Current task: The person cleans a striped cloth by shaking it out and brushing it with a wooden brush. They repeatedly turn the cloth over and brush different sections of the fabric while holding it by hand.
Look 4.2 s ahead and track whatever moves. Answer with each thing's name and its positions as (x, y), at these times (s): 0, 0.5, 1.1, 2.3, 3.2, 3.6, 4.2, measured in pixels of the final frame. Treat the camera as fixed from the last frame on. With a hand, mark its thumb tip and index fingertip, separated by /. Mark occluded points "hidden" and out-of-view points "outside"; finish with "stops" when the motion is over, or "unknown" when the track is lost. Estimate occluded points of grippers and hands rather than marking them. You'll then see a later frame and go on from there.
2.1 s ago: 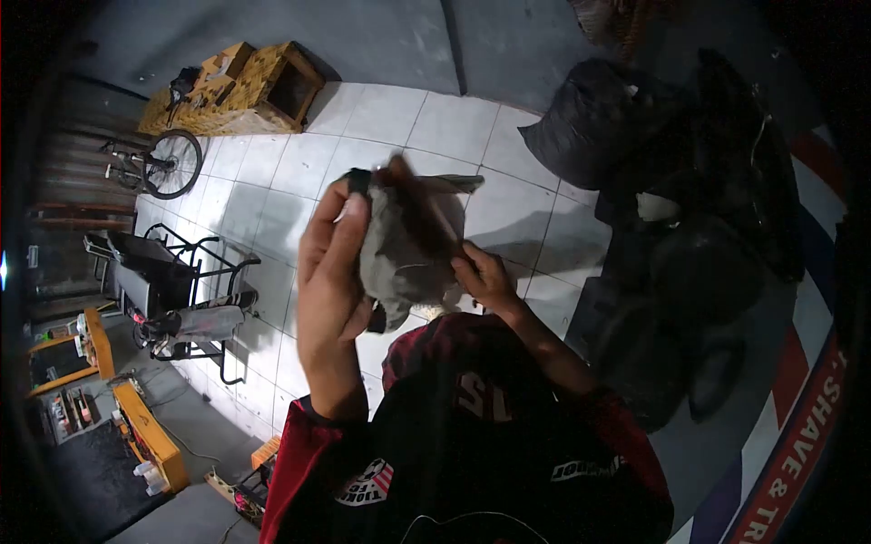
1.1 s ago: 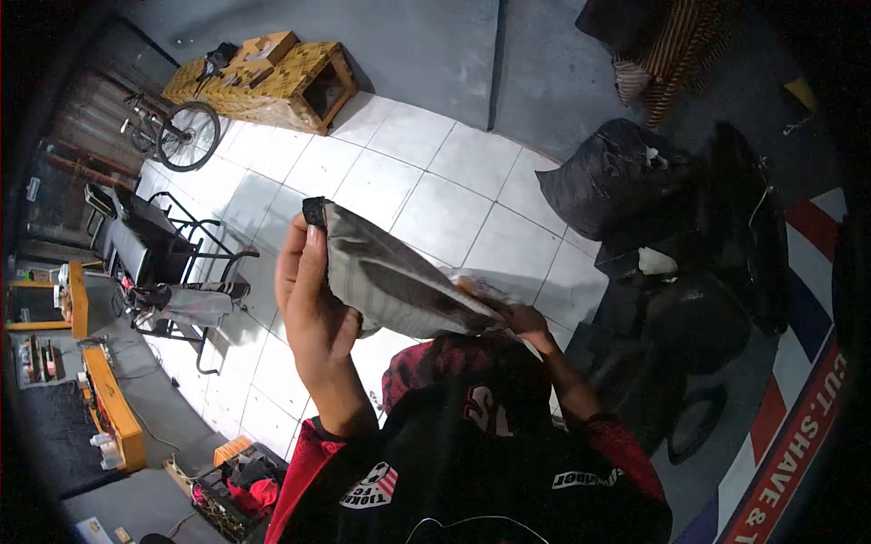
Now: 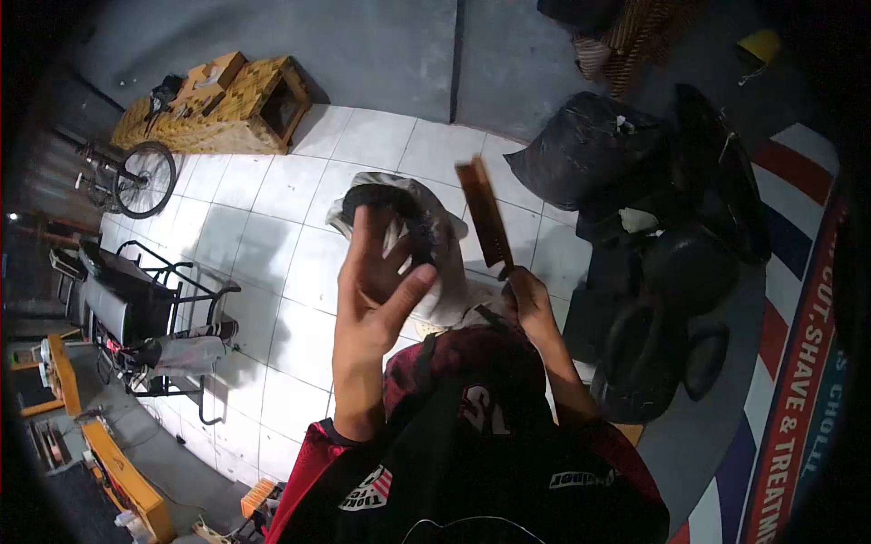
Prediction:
grey striped cloth with black collar: (425, 245) (366, 254) (462, 200) (534, 169) (488, 192) (481, 234) (445, 223)
wooden brush: (486, 220) (489, 288) (479, 282) (523, 169) (490, 187) (513, 287) (477, 300)
left hand: (431, 272)/(370, 197) (351, 292)/(293, 189) (454, 208)/(382, 131) (528, 164)/(450, 144) (532, 187)/(424, 213) (452, 218)/(324, 233) (435, 219)/(313, 232)
right hand: (513, 276)/(502, 285) (503, 304)/(503, 303) (502, 298)/(498, 286) (559, 220)/(553, 237) (541, 257)/(524, 247) (535, 292)/(535, 288) (505, 308)/(501, 306)

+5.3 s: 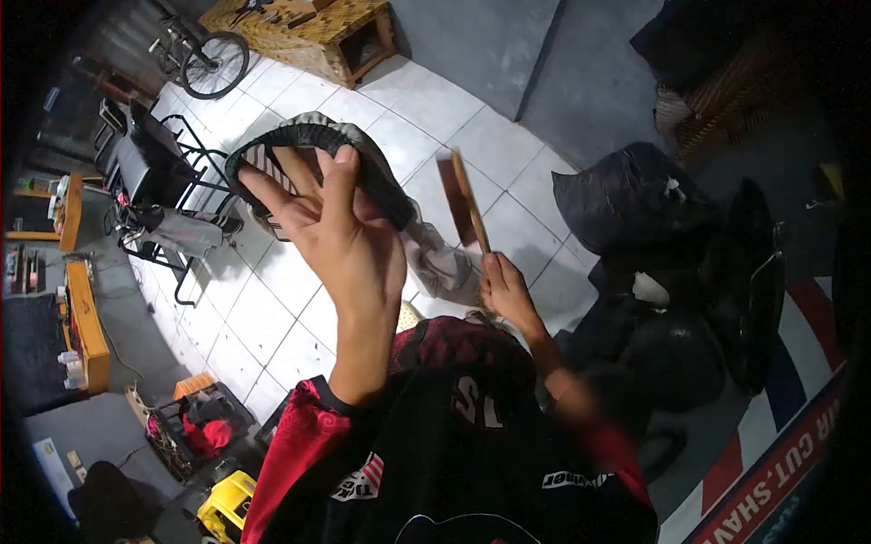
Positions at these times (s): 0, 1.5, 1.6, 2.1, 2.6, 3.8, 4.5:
grey striped cloth with black collar: (370, 184) (468, 239) (471, 240) (469, 253) (497, 247) (486, 238) (487, 246)
wooden brush: (464, 207) (504, 220) (503, 189) (495, 278) (445, 231) (506, 274) (513, 280)
left hand: (346, 159)/(256, 146) (437, 170)/(415, 152) (458, 184)/(439, 162) (419, 189)/(407, 156) (476, 206)/(455, 208) (433, 183)/(406, 150) (417, 189)/(425, 180)
right hand: (491, 261)/(481, 275) (519, 272)/(513, 275) (513, 266)/(501, 269) (496, 294)/(499, 297) (466, 288)/(466, 277) (515, 295)/(520, 297) (514, 309)/(518, 307)

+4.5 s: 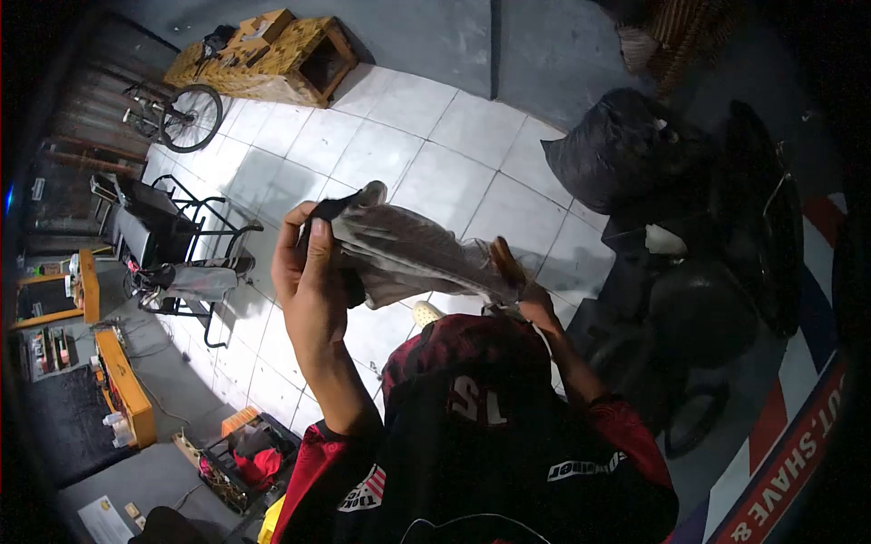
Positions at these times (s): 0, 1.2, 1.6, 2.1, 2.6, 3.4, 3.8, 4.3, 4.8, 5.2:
grey striped cloth with black collar: (406, 254) (415, 270) (402, 252) (369, 243) (371, 222) (344, 213) (329, 232) (327, 207) (294, 228) (280, 215)
wooden brush: (508, 264) (422, 227) (496, 258) (440, 246) (452, 170) (420, 185) (489, 284) (412, 245) (432, 224) (409, 251)
left hand: (317, 222)/(329, 208) (383, 248)/(393, 232) (324, 231)/(330, 206) (305, 203)/(310, 173) (325, 204)/(314, 166) (303, 208)/(279, 175) (261, 217)/(243, 188) (285, 196)/(247, 176) (237, 219)/(201, 215) (239, 211)/(208, 208)
right hand: (514, 293)/(519, 290) (469, 286)/(465, 301) (508, 277)/(519, 273) (474, 274)/(478, 273) (468, 245)/(466, 249) (458, 260)/(449, 285) (499, 294)/(509, 294) (433, 292)/(433, 281) (469, 257)/(471, 280) (448, 286)/(444, 266)

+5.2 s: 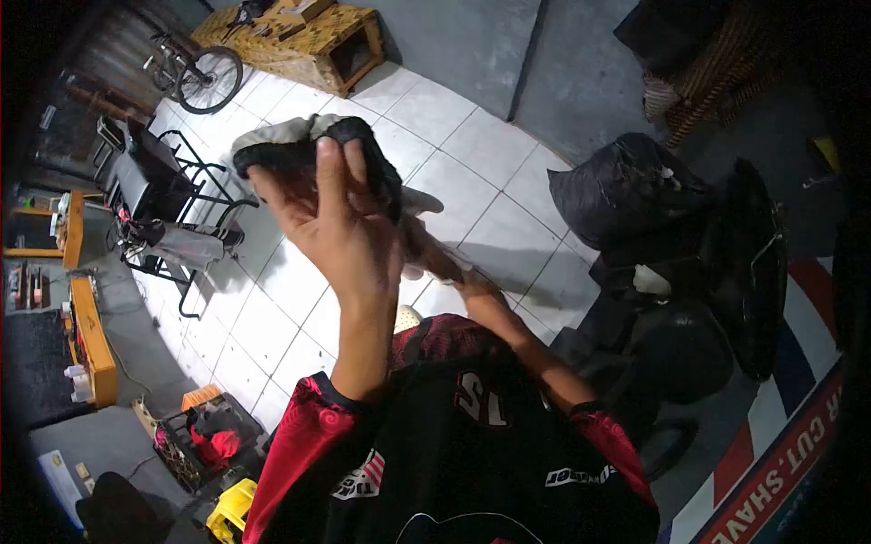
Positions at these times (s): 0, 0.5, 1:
grey striped cloth with black collar: (365, 166) (383, 168) (381, 183)
wooden brush: (425, 248) (461, 181) (471, 258)
left hand: (324, 150)/(283, 138) (352, 149)/(316, 146) (338, 162)/(298, 151)
right hand: (457, 288)/(456, 268) (458, 255)/(442, 278) (467, 290)/(481, 269)

